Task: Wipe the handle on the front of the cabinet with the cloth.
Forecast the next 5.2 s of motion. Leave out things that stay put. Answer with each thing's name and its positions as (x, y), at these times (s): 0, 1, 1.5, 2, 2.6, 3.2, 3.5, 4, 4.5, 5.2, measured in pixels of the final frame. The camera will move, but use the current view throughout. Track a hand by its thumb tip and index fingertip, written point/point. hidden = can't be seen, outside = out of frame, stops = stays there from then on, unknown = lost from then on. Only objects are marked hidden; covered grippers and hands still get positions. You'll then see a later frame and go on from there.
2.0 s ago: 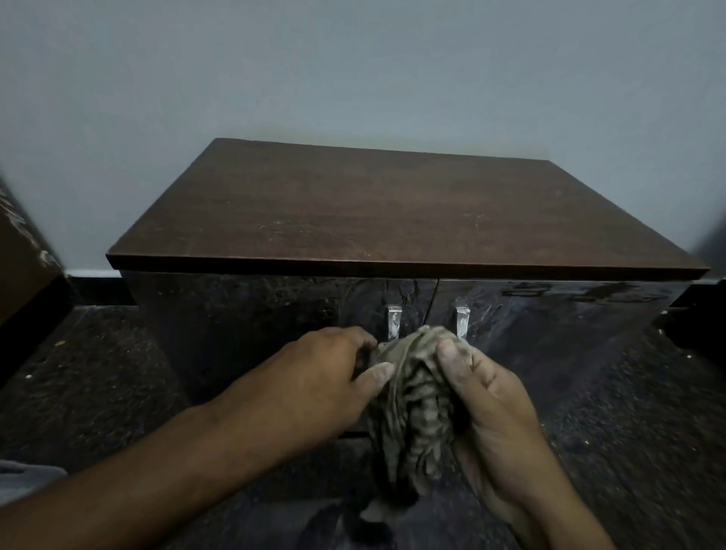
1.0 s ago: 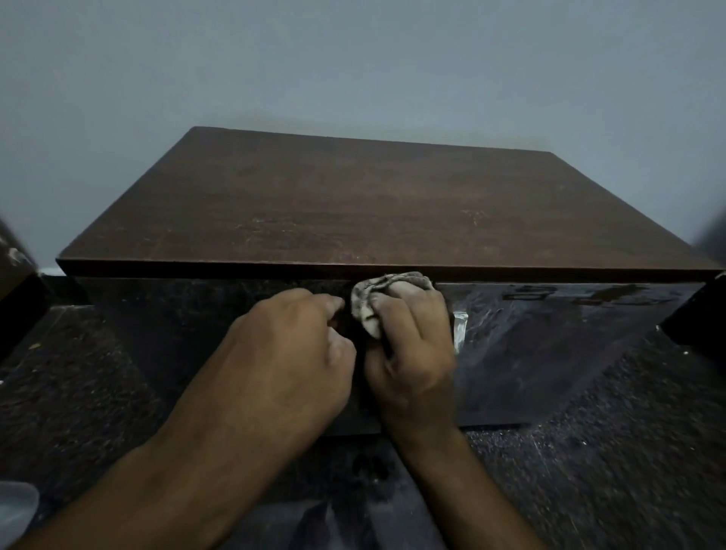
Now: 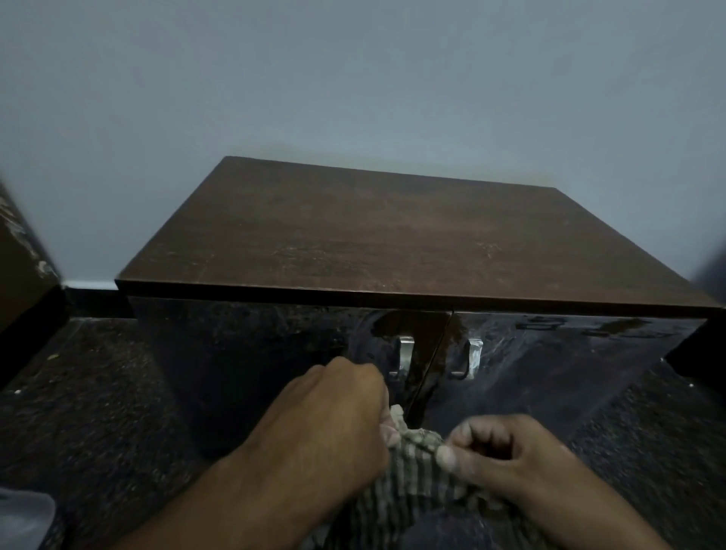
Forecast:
striped grey cloth: (408, 482) (379, 280) (422, 307) (375, 325) (403, 351) (387, 429) (394, 432) (389, 437) (380, 380) (378, 355)
left hand: (405, 422)/(391, 417) (350, 319)/(341, 278) (365, 324)/(373, 298) (357, 336)/(361, 317) (394, 371)/(398, 329) (396, 385)/(408, 340) (397, 399)/(402, 331) (380, 395)/(401, 355) (367, 390)/(375, 358) (369, 366)/(378, 338)
right hand: (434, 461)/(452, 476) (362, 317)/(365, 300) (428, 329)/(422, 316) (381, 337)/(378, 338) (404, 366)/(425, 358) (404, 378)/(401, 383) (403, 371)/(398, 380) (412, 393)/(410, 406) (390, 387)/(394, 395) (392, 362)/(389, 380)

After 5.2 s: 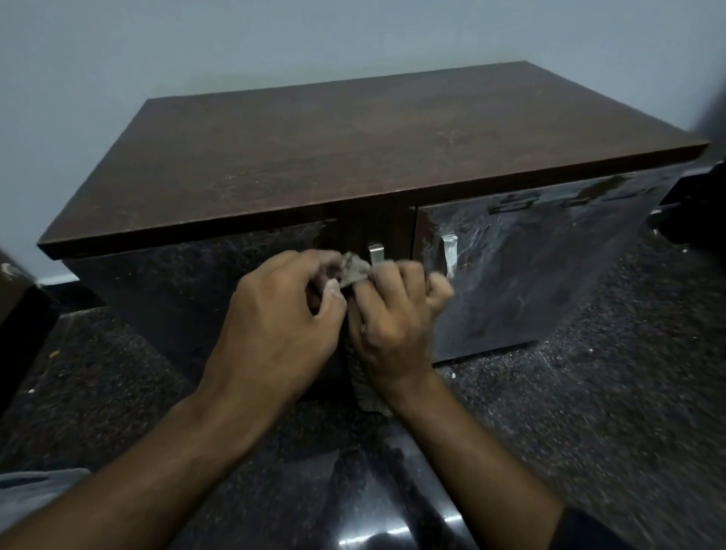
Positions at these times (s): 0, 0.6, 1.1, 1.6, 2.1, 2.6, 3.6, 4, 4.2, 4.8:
striped grey cloth: (353, 272) (373, 325) (386, 335) (383, 342) (375, 339) (378, 298) (375, 298) (384, 322) (382, 357) (379, 375)
left hand: (339, 280)/(345, 252) (359, 309)/(359, 248) (363, 305)/(355, 233) (363, 310)/(351, 232) (360, 315)/(352, 237) (369, 295)/(365, 237) (370, 308)/(368, 255) (370, 307)/(370, 257) (373, 308)/(373, 260) (372, 306)/(381, 261)
right hand: (369, 276)/(368, 294) (401, 299)/(393, 291) (397, 274)/(372, 277) (398, 298)/(379, 301) (381, 297)/(378, 298) (383, 304)/(388, 307) (375, 304)/(382, 311) (392, 307)/(394, 306) (404, 289)/(400, 280) (386, 252)/(384, 242)

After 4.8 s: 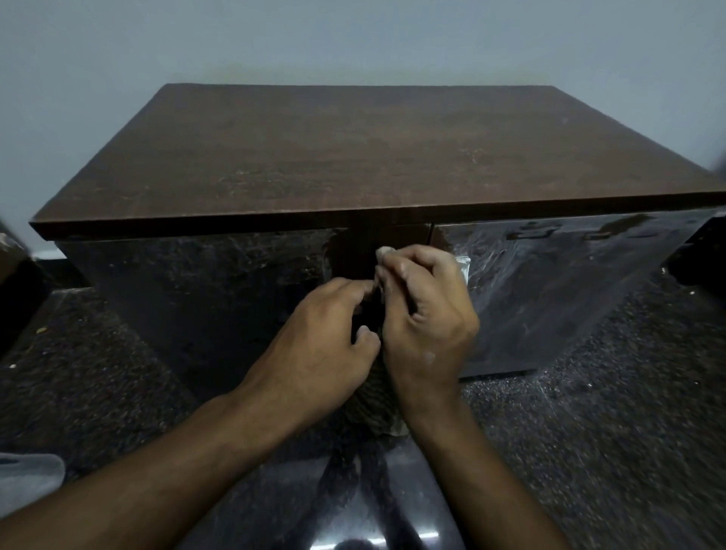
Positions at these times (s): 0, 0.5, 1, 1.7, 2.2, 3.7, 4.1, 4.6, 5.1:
striped grey cloth: (374, 397) (369, 392) (369, 399) (378, 393) (381, 386) (390, 350) (386, 365) (359, 397) (375, 395)
left hand: (374, 322)/(388, 277) (367, 319)/(387, 274) (371, 317)/(388, 270) (357, 307)/(373, 271) (359, 313)/(366, 272) (358, 316)/(378, 272) (348, 311)/(371, 260) (346, 309)/(365, 264) (362, 321)/(389, 274)
right hand: (395, 268)/(394, 257) (395, 314)/(387, 287) (393, 319)/(392, 315) (410, 295)/(394, 279) (403, 300)/(381, 299) (429, 240)/(432, 231) (420, 264)/(421, 264) (375, 318)/(373, 299) (393, 319)/(393, 311)

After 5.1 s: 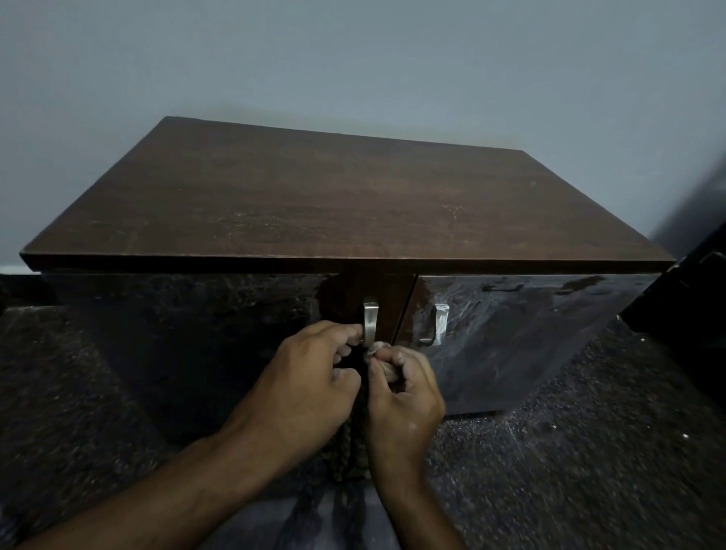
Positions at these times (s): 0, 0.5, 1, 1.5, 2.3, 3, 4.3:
striped grey cloth: (353, 437) (332, 460) (338, 435) (363, 339) (409, 367) (413, 284) (431, 304)
left hand: (346, 362)/(374, 317) (346, 354)/(368, 312) (332, 347)/(357, 315) (341, 354)/(366, 322) (399, 359)/(414, 361) (399, 338)/(409, 314) (415, 360)/(425, 323)
right hand: (374, 359)/(375, 351) (345, 362)/(347, 362) (361, 369)/(362, 362) (365, 348)/(377, 324) (412, 381)/(414, 341) (409, 317)/(427, 288) (430, 327)/(436, 301)

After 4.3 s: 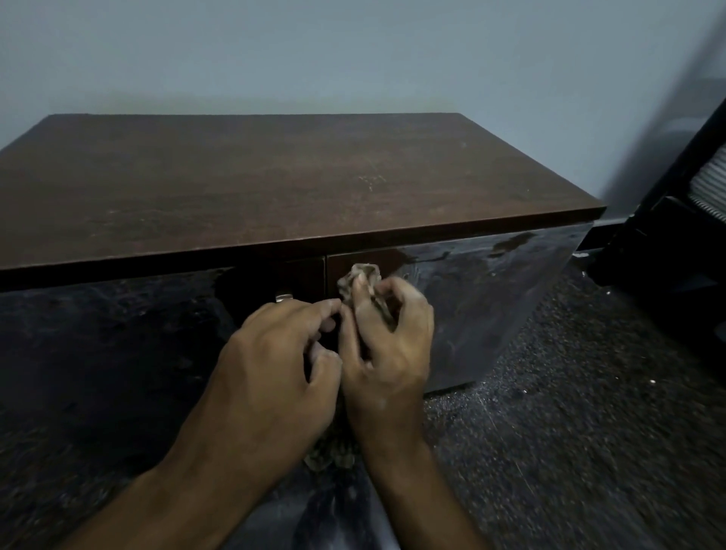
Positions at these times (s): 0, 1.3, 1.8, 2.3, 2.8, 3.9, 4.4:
striped grey cloth: (354, 286) (353, 344) (363, 354) (375, 348) (372, 348) (365, 347) (329, 376)
left hand: (327, 350)/(342, 307) (344, 365)/(357, 293) (358, 366)/(371, 294) (365, 356)/(369, 282) (365, 356)/(370, 281) (345, 347)/(361, 288) (314, 338)/(333, 284)
right hand: (357, 310)/(357, 282) (373, 319)/(377, 304) (377, 330)/(363, 322) (388, 310)/(369, 312) (384, 318)/(384, 313) (380, 326)/(381, 327) (347, 345)/(350, 344)

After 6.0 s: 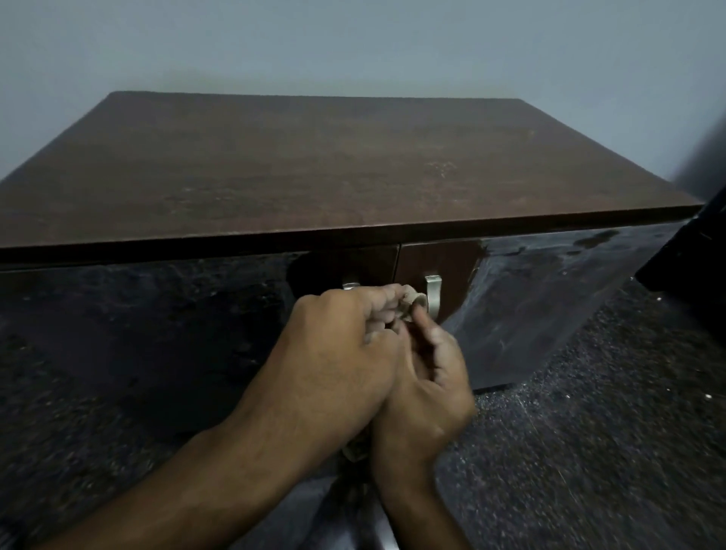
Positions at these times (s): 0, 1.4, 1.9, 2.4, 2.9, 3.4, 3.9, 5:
striped grey cloth: hidden hidden (424, 308) (410, 303) (433, 316) (416, 333) (411, 338) (406, 347)

